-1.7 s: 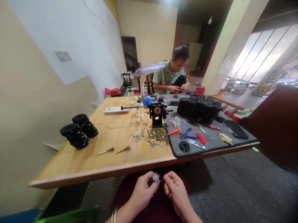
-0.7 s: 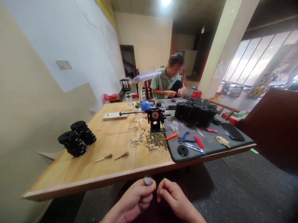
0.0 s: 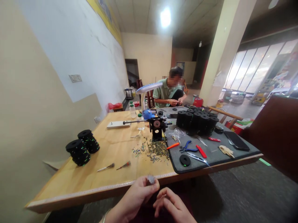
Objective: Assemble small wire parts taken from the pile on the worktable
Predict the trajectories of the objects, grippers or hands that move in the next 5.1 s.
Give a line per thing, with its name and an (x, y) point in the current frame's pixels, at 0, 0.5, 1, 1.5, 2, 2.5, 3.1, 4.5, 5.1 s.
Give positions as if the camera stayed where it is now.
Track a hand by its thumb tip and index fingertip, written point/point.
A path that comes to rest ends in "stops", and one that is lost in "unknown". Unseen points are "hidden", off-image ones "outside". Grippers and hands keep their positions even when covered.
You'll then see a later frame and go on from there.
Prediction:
bundle of thin silver wires: (151, 180) (141, 150) (140, 140) stops
silver metal snips: (197, 158) (197, 158) (197, 158) (197, 158) (197, 158) (195, 155) (172, 196) (168, 195) (168, 195)
left hand: (161, 184)/(156, 190) (145, 156)/(143, 156) (143, 137)/(142, 136) (172, 182)/(172, 185) (169, 182)/(167, 188) (166, 183)/(163, 190) (163, 191)/(163, 198) (163, 198)/(166, 205) (163, 196)/(165, 203)

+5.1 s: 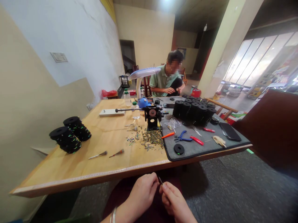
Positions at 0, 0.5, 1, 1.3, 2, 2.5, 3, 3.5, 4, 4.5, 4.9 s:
silver metal snips: (161, 181) (161, 182) (163, 185) (164, 187) (164, 183) (164, 182) (187, 160) (188, 145) (190, 148) stops
left hand: (155, 182)/(158, 188) (154, 182)/(158, 189) (154, 179)/(156, 185) (153, 178)/(155, 183) (154, 181)/(156, 186) (154, 181)/(157, 187) (161, 181)/(158, 187) (160, 175)/(156, 181) (144, 165)/(143, 170) (113, 164)/(115, 166) (112, 182)/(116, 180)
right hand: (163, 183)/(161, 193) (163, 182)/(161, 193) (164, 184)/(160, 194) (165, 186)/(161, 197) (165, 183)/(162, 193) (165, 183)/(164, 193) (186, 163)/(185, 165) (187, 145)/(187, 143) (146, 170)/(143, 176) (138, 167)/(138, 170) (137, 165)/(137, 169)

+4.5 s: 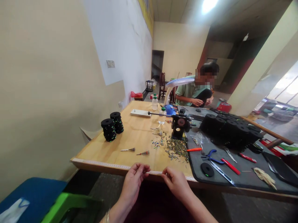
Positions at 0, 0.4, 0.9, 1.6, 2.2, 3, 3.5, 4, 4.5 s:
thin wire piece with small dark beads: hidden hidden hidden hidden hidden hidden hidden (159, 178) (172, 177)
left hand: (144, 164)/(144, 167) (142, 182)/(144, 180) (142, 190)/(147, 187) (137, 188)/(141, 181) (135, 185)/(138, 169) (134, 182)/(138, 170) (134, 182)/(138, 170) (162, 175)/(160, 182) (170, 174)/(166, 180)
right hand: (164, 175)/(162, 179) (161, 172)/(161, 176) (150, 170)/(150, 174) (146, 169)/(145, 172) (146, 170)/(145, 172) (160, 172)/(156, 174) (160, 173)/(159, 175) (162, 179)/(161, 179) (180, 181)/(177, 182)

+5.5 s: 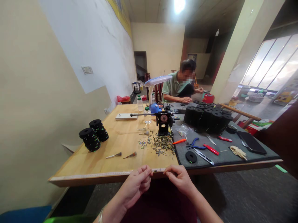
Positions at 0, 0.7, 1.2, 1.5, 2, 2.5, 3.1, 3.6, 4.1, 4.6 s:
right hand: (167, 172)/(164, 176) (159, 174)/(160, 182) (162, 173)/(164, 179) (164, 174)/(164, 179) (161, 175)/(160, 177) (161, 176)/(159, 179) (160, 175)/(160, 180) (161, 176)/(160, 179) (162, 173)/(159, 177) (162, 176)/(161, 177)

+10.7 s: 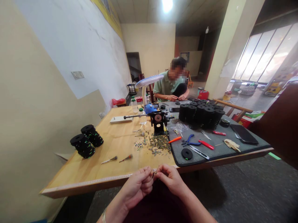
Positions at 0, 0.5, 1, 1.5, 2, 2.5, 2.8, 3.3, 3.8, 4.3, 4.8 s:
black foam spool: (187, 154) (187, 154) (187, 154) (187, 154) (187, 154) (187, 154) (187, 154) (187, 154) (187, 154) (170, 170) (159, 165)
thin wire piece with small dark beads: (154, 173) (154, 172) (155, 173) (154, 171) (154, 171) (153, 171) (153, 169) (153, 167) (152, 168) hidden hidden
left hand: (152, 168)/(149, 177) (154, 169)/(151, 177) (154, 169)/(151, 178) (157, 169)/(151, 178) (154, 168)/(150, 177) (153, 167)/(150, 176) (152, 165)/(148, 174) (146, 164)/(146, 169) (140, 168)/(141, 165) (155, 176)/(157, 165) (154, 169)/(155, 164)
right hand: (156, 173)/(156, 176) (157, 173)/(155, 176) (159, 175)/(158, 176) (155, 174)/(155, 175) (157, 173)/(158, 177) (157, 170)/(156, 174) (157, 168)/(155, 168) (169, 160)/(167, 157) (187, 154)/(188, 149) (172, 169)/(171, 168) (161, 163)/(161, 160)

